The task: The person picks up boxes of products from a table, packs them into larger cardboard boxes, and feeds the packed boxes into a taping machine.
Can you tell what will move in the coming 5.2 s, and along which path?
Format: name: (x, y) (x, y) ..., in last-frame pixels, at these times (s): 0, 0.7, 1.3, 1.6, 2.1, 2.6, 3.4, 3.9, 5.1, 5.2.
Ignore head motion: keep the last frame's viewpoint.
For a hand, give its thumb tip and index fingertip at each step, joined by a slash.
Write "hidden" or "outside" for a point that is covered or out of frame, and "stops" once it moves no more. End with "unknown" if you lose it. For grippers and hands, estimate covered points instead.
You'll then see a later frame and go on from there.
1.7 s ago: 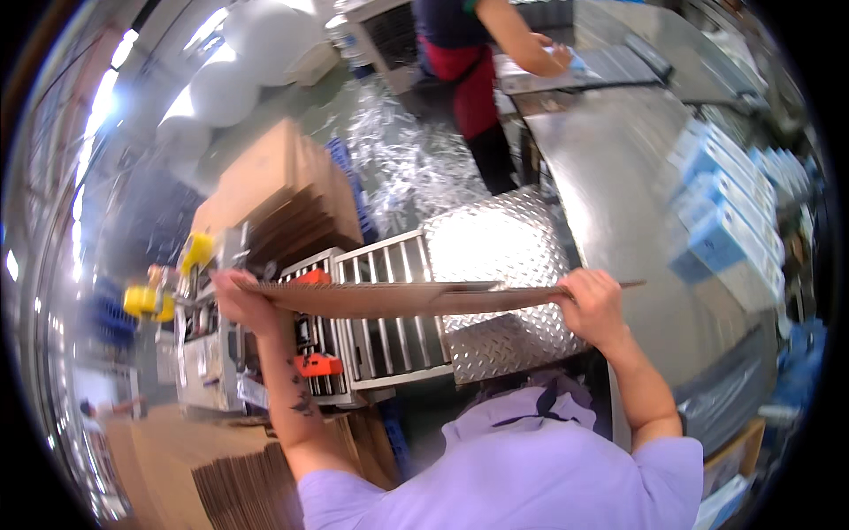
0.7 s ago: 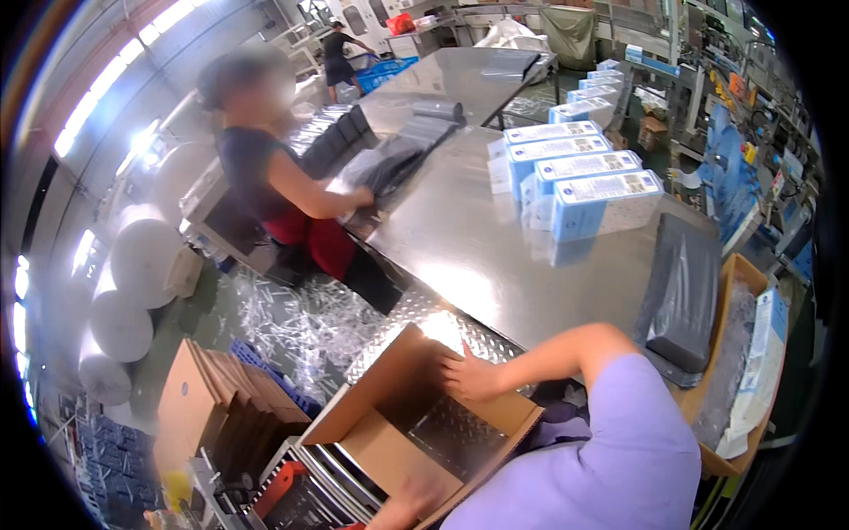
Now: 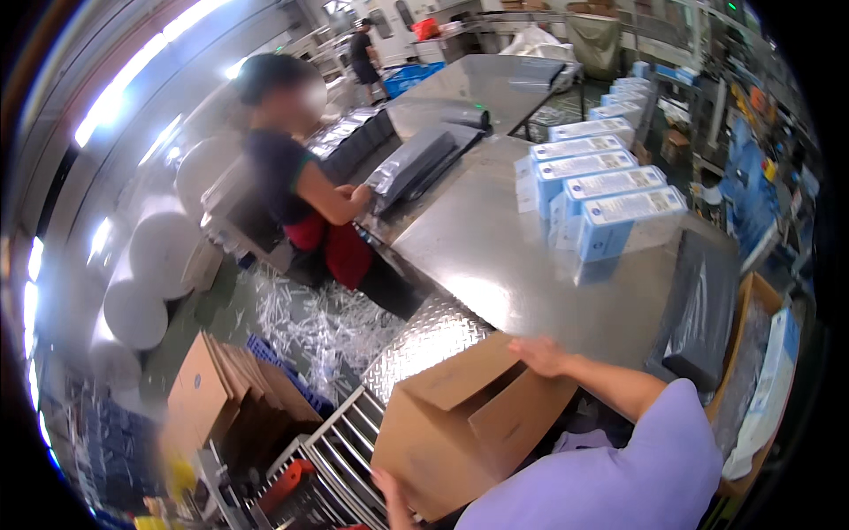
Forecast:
brown cardboard carton: (471, 424) (422, 456) (460, 423) (454, 408) (464, 410) stops
three blue and white product boxes: (613, 199) (613, 199) (613, 199) (605, 206) (594, 259) (570, 287) (449, 398) (475, 417) (494, 403) (494, 403)
left hand: (419, 482)/(412, 466) (483, 498)/(470, 480) (423, 470)/(395, 457) (411, 447)/(383, 440) (569, 361)/(582, 326) (511, 295)/(528, 297) (457, 428)/(418, 409) (459, 403)/(447, 403) (454, 412)/(456, 418) (452, 425)/(450, 430)
right hand: (514, 357)/(507, 349) (432, 435)/(418, 406) (496, 351)/(490, 349) (537, 181)/(541, 177) (537, 290)/(545, 292) (615, 273)/(608, 278) (480, 401)/(460, 379) (454, 392)/(449, 378) (527, 384)/(527, 371) (526, 328)/(526, 313)

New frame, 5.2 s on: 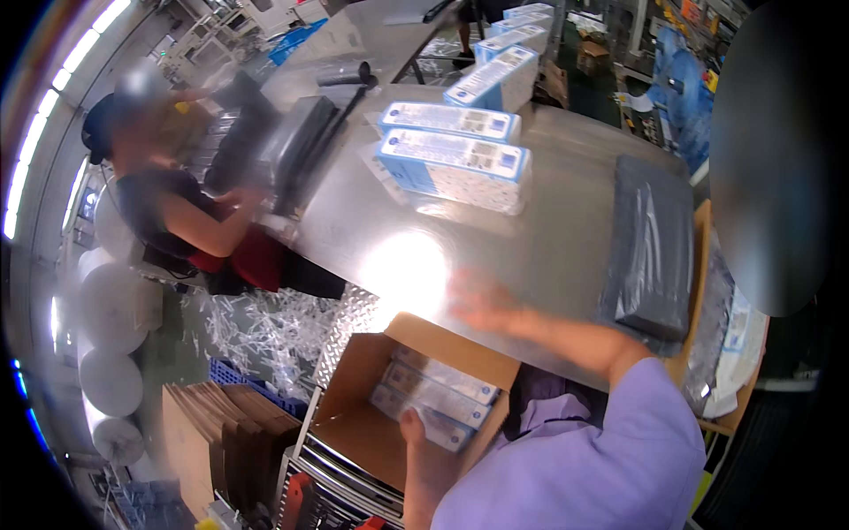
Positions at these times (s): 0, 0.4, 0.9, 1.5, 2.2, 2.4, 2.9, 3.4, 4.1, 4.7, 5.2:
brown cardboard carton: (411, 404) (411, 404) (411, 404) (411, 404) (411, 404) (411, 404) (411, 404) (411, 404) (425, 401) (398, 453) (379, 460)
three blue and white product boxes: (454, 146) (463, 140) (479, 157) (505, 260) (402, 365) (399, 413) (421, 416) (434, 397) (432, 404) (432, 404) hidden
left hand: (413, 406)/(414, 408) (425, 439)/(432, 439) (434, 412)/(424, 408) (453, 282)/(442, 264) (439, 466)/(412, 442) (413, 469)/(398, 462) (377, 398)/(376, 405) (410, 390)/(400, 385) (343, 413)/(341, 408) (367, 470)/(381, 471) (336, 464)/(342, 469)
right hand: (452, 311)/(449, 294) (501, 117)/(489, 105) (427, 138)/(432, 142) (557, 189)/(541, 189) (450, 299)/(438, 308) (449, 362)/(443, 367) (385, 404)/(389, 380) (409, 369)/(404, 361) (436, 388)/(419, 380) (422, 363)/(417, 369) (431, 393)/(436, 382)

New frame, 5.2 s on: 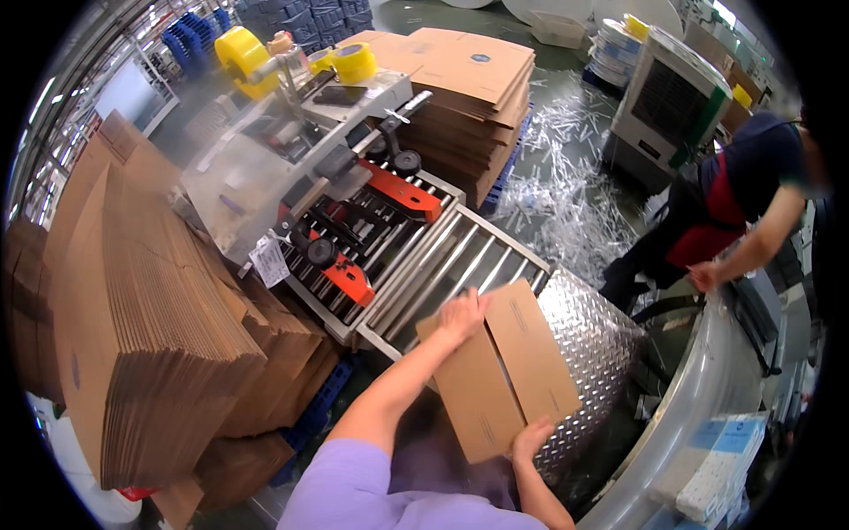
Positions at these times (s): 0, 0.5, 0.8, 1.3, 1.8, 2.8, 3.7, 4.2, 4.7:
brown cardboard carton: (500, 371) (424, 239) (418, 237) (354, 285) (354, 285) hidden hidden hidden hidden
brown cardboard carton: (80, 331) (80, 331) (80, 331) (80, 331) (76, 352) hidden (606, 443) (551, 442) (555, 436)
left hand: (488, 300)/(473, 299) (468, 264)/(454, 237) (461, 262)/(449, 234) (403, 283)/(404, 259) (145, 346)/(132, 312) outside (500, 377)/(508, 365) (513, 446)/(508, 434) (438, 392)/(435, 380)
right hand: (541, 418)/(545, 418) (491, 274)/(500, 269) (493, 409)/(489, 409) (537, 479)/(540, 475) (527, 421)/(531, 409) (570, 437)/(580, 424) (628, 424)/(636, 421) (560, 442)/(587, 419) (596, 435)/(599, 417)

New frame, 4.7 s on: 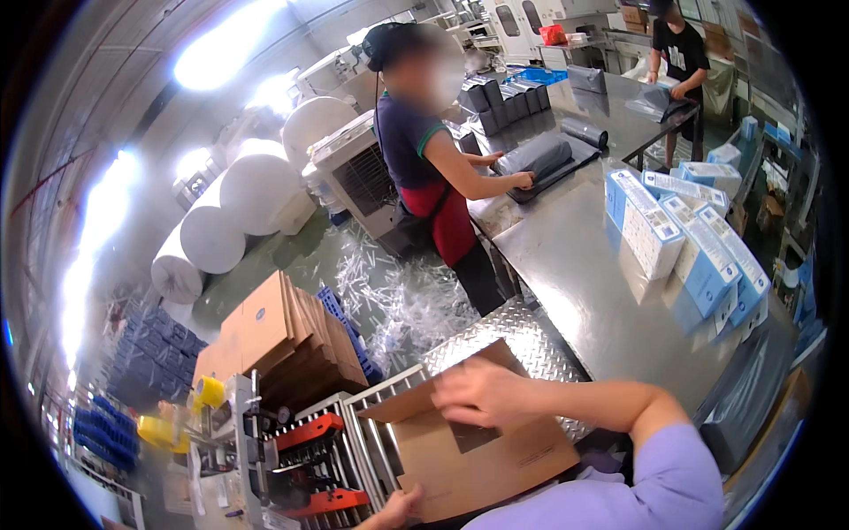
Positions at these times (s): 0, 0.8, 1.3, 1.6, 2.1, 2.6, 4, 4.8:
brown cardboard carton: (471, 437) (483, 424) (486, 429) (479, 426) (528, 411) (537, 406) stops
three blue and white product boxes: (716, 258) (716, 258) (716, 258) (716, 258) (714, 251) (677, 269) (686, 326) (528, 389)
left hand: (426, 490)/(427, 487) (391, 453)/(388, 438) (473, 482)/(463, 455) (422, 474)/(405, 458) (496, 439)/(466, 416) (647, 312)/(632, 288) (639, 344)/(630, 345) (499, 466)/(490, 448)
right hand: (465, 415)/(463, 404) (572, 373)/(564, 373) (520, 402)/(513, 380) (539, 421)/(548, 387) (725, 268)/(732, 255) (688, 299)/(684, 320) (719, 330)/(696, 339) (580, 370)/(566, 371)

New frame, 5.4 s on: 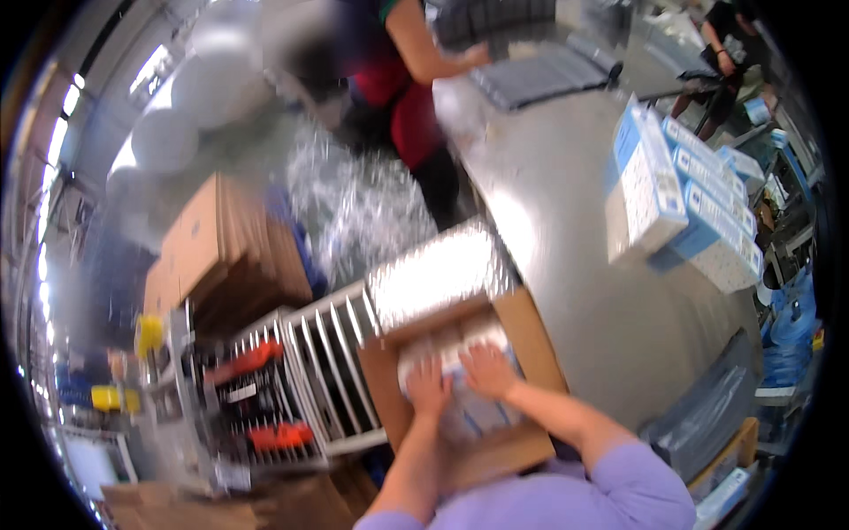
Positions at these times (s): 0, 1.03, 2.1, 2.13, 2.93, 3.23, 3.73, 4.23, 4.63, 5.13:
three blue and white product boxes: (460, 391) (483, 392) (483, 392) (483, 392) (483, 392) (483, 392) (483, 392) (483, 392) hidden hidden
three blue and white product boxes: (714, 212) (714, 212) (714, 212) (714, 212) (699, 210) (696, 237) (682, 315) (637, 324) (449, 368) (456, 398)
small clear plastic packet: hidden (634, 518) (523, 391) (513, 387) hidden hidden hidden hidden hidden hidden
left hand: (449, 376)/(435, 356) (484, 425)/(496, 404) (464, 352)/(468, 352) (458, 351)/(463, 352) (438, 404)/(427, 391) (497, 393)/(486, 363) (637, 406)/(660, 362) (599, 359)/(563, 285) (416, 460)/(406, 434) (440, 363)/(419, 356)
right hand: (467, 375)/(461, 353) (636, 519)/(638, 521) (537, 395)/(538, 393) (513, 394)/(513, 394) (660, 150)/(665, 144) (651, 163)/(648, 175) (736, 283)/(728, 275) (674, 308)/(657, 301) (539, 353)/(518, 351) (450, 370)/(455, 344)

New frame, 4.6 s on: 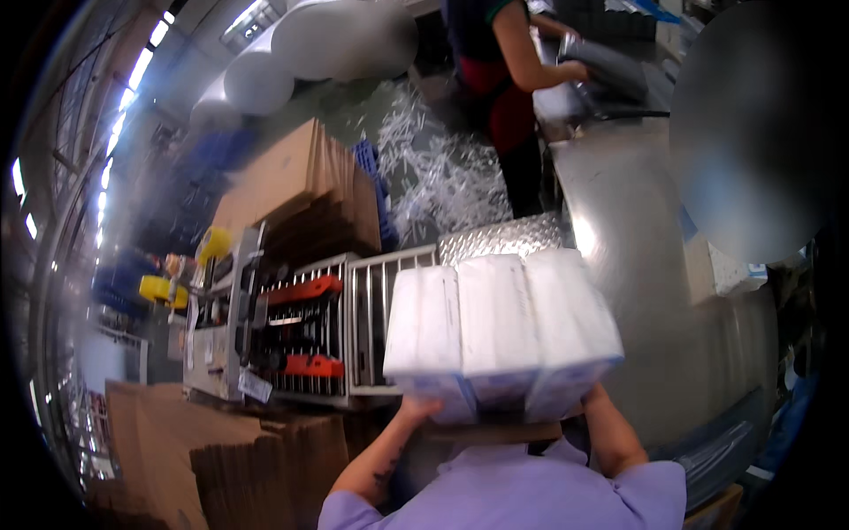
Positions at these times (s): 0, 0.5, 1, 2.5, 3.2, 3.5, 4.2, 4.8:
brown cardboard carton: (484, 424) (484, 424) (484, 424) (429, 371) (309, 323) (287, 313) (261, 338) (261, 338)
brown cardboard carton: hidden hidden (171, 485) (171, 485) (171, 485) (171, 485) (171, 485) (140, 464)
three blue and white product boxes: (497, 331) (495, 362) (510, 356) (461, 366) hidden hidden hidden hidden
left hand: (439, 411)/(438, 385) (490, 326)/(473, 316) (500, 313)/(498, 303) (393, 346)/(397, 353) (365, 317)/(347, 306) (343, 318)/(331, 307) (203, 468)/(186, 453) (157, 495)/(151, 494)
right hand: (580, 342)/(562, 334) (497, 335)/(508, 313) (531, 335)/(533, 319) (521, 367)/(522, 352) (403, 308)/(414, 303) (365, 308)/(373, 300) (543, 373)/(552, 364) (544, 392)/(548, 386)

